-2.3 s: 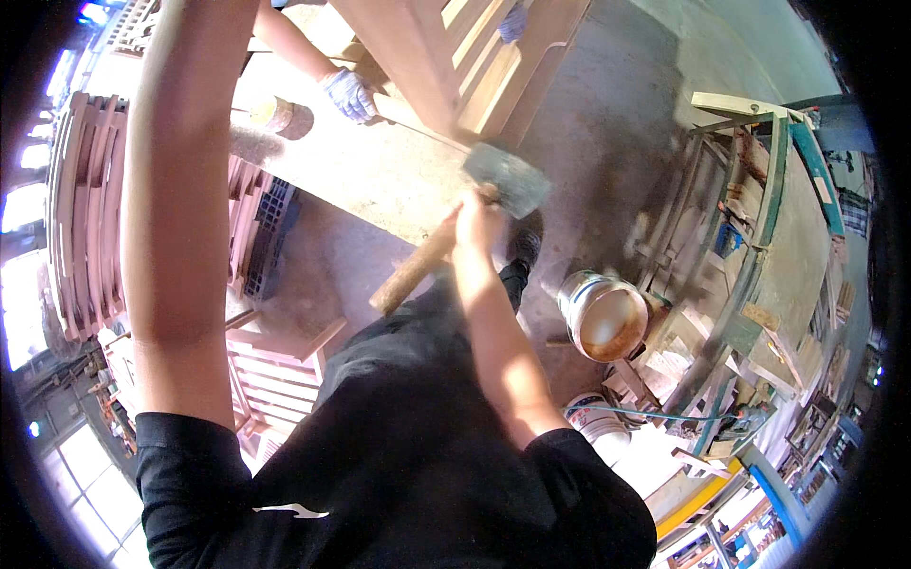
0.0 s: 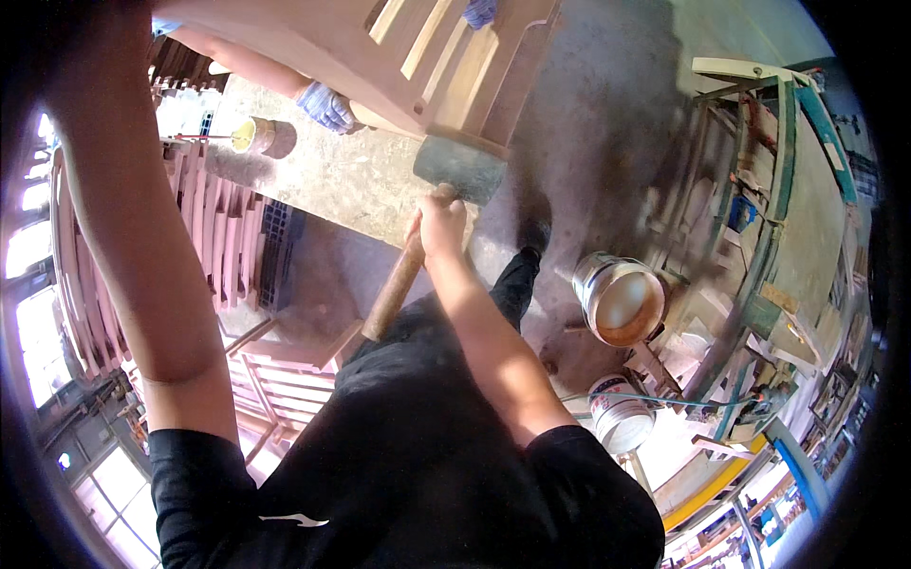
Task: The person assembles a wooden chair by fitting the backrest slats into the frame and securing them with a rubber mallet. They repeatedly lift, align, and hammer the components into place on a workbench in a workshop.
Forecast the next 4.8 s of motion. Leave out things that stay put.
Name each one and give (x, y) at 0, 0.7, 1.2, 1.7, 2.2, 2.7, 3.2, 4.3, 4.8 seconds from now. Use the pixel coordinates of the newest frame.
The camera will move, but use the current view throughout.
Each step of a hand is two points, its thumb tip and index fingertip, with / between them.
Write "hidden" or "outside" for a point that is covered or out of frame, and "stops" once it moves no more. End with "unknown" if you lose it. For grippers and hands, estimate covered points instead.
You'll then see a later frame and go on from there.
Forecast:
rubber mallet with wooden handle: (453, 182) (488, 194) (795, 91) hidden (510, 202) (493, 170) hidden hidden hidden
right hand: (423, 202)/(427, 208) (455, 206)/(460, 211) (726, 94)/(733, 117) unknown

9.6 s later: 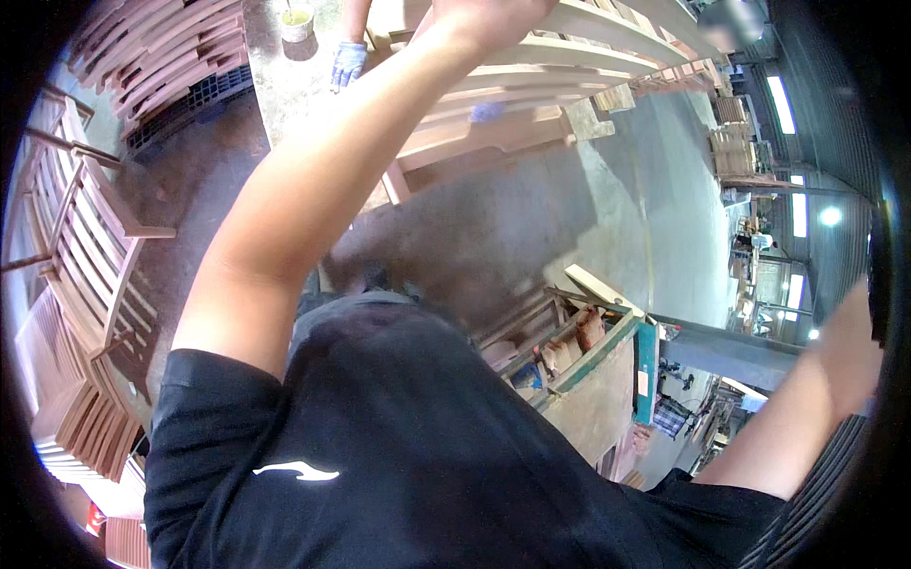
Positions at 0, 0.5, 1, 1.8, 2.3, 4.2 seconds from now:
rubber mallet with wooden handle: (780, 8) (804, 69) (818, 138) (576, 236) (588, 241) hidden
left hand: outside outside outside outside outside (719, 36)/(685, 37)

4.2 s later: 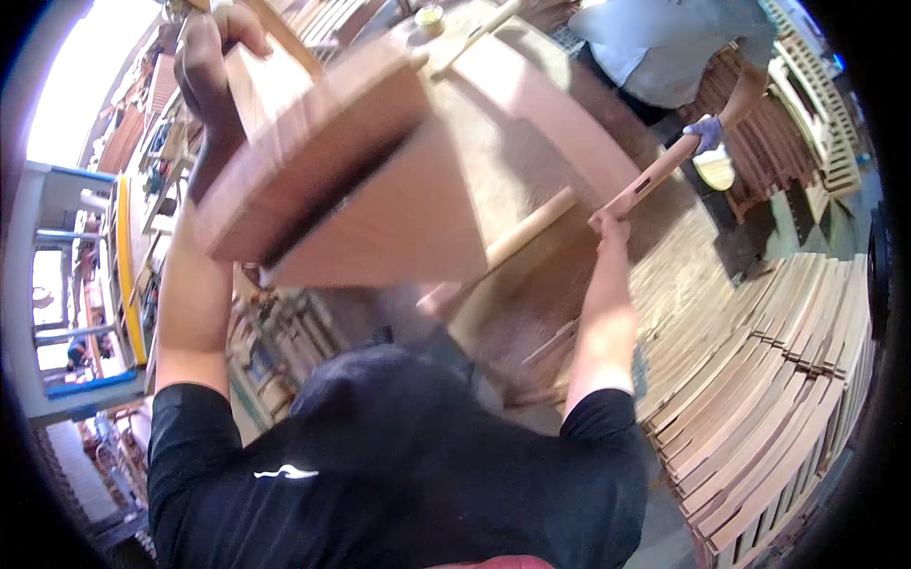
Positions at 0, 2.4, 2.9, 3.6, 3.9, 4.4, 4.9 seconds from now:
curved wooden board with two end rails: (552, 121) hidden hidden (119, 44) (117, 76) (59, 204) (242, 11)

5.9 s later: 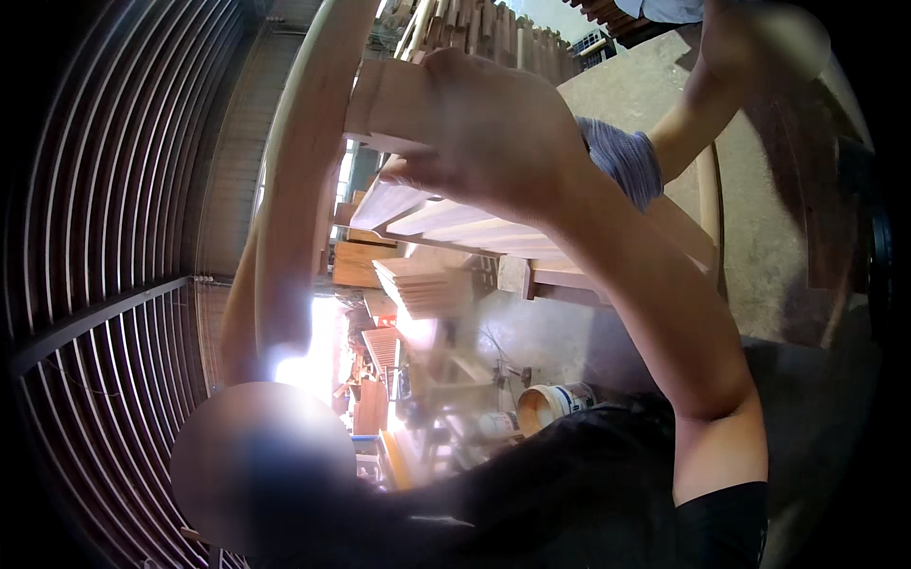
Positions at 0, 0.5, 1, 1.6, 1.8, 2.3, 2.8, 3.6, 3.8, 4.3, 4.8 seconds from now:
rubber mallet with wooden handle: (856, 184) (856, 184) (856, 184) (856, 184) (856, 184) (856, 184) (856, 184) (857, 179) (843, 197) hidden hidden
curved wooden board with two end rails: (302, 171) (283, 180) (290, 170) (292, 158) (298, 163) (320, 162) (358, 119) (388, 176) (403, 169) (451, 123) (463, 112)
left hand: (330, 70)/(359, 93) (316, 80)/(342, 102) (314, 84)/(338, 103) (313, 82)/(339, 96) (314, 83)/(340, 95) (315, 92)/(341, 98) (345, 75)/(367, 78) (316, 102)/(359, 116) (321, 105)/(363, 133) (349, 74)/(383, 93) (336, 85)/(379, 92)
right hand: (409, 159)/(446, 91) (397, 167)/(439, 98) (398, 172)/(435, 99) (406, 176)/(437, 105) (406, 176)/(438, 105) (381, 177)/(443, 101) (504, 145)/(535, 89) (835, 199)/(837, 209) (826, 225)/(829, 243) unknown

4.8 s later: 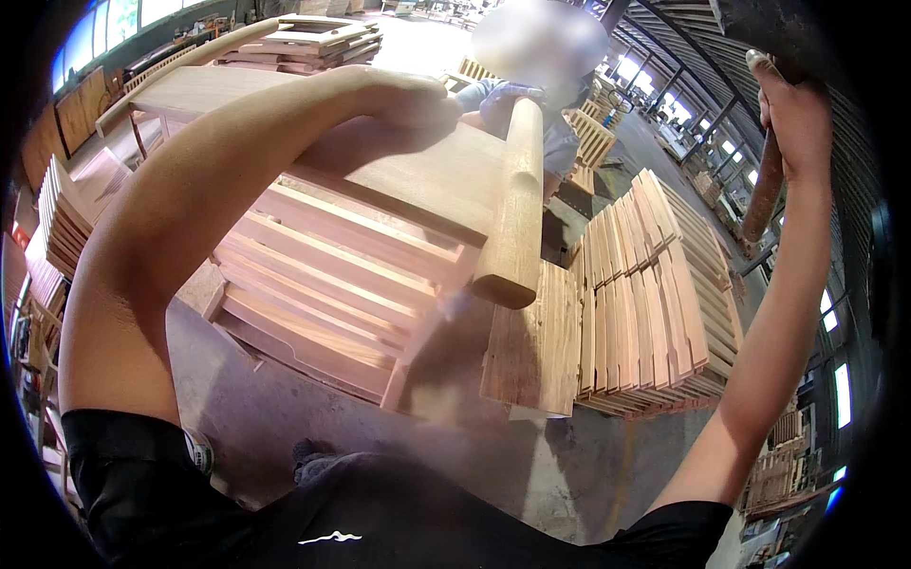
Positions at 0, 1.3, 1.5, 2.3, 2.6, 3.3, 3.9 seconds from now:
rubber mallet with wooden handle: (776, 43) (581, 101) (584, 102) (572, 111) (597, 124) (446, 15) (380, 10)
curved wooden board with two end rails: (377, 159) (373, 159) (366, 152) (390, 178) (282, 70) stops
left hand: (465, 112)/(431, 123) (469, 113)/(426, 121) (465, 113)/(415, 123) (448, 120)/(421, 116) (364, 143)/(371, 111) (200, 158)/(199, 112) (186, 77)/(202, 83)
right hand: (746, 63)/(753, 88) (614, 157)/(622, 153) (611, 150)/(614, 150) (595, 163)/(611, 155) (617, 171)/(629, 166) (344, 61)/(381, 38) (249, 73)/(283, 54)

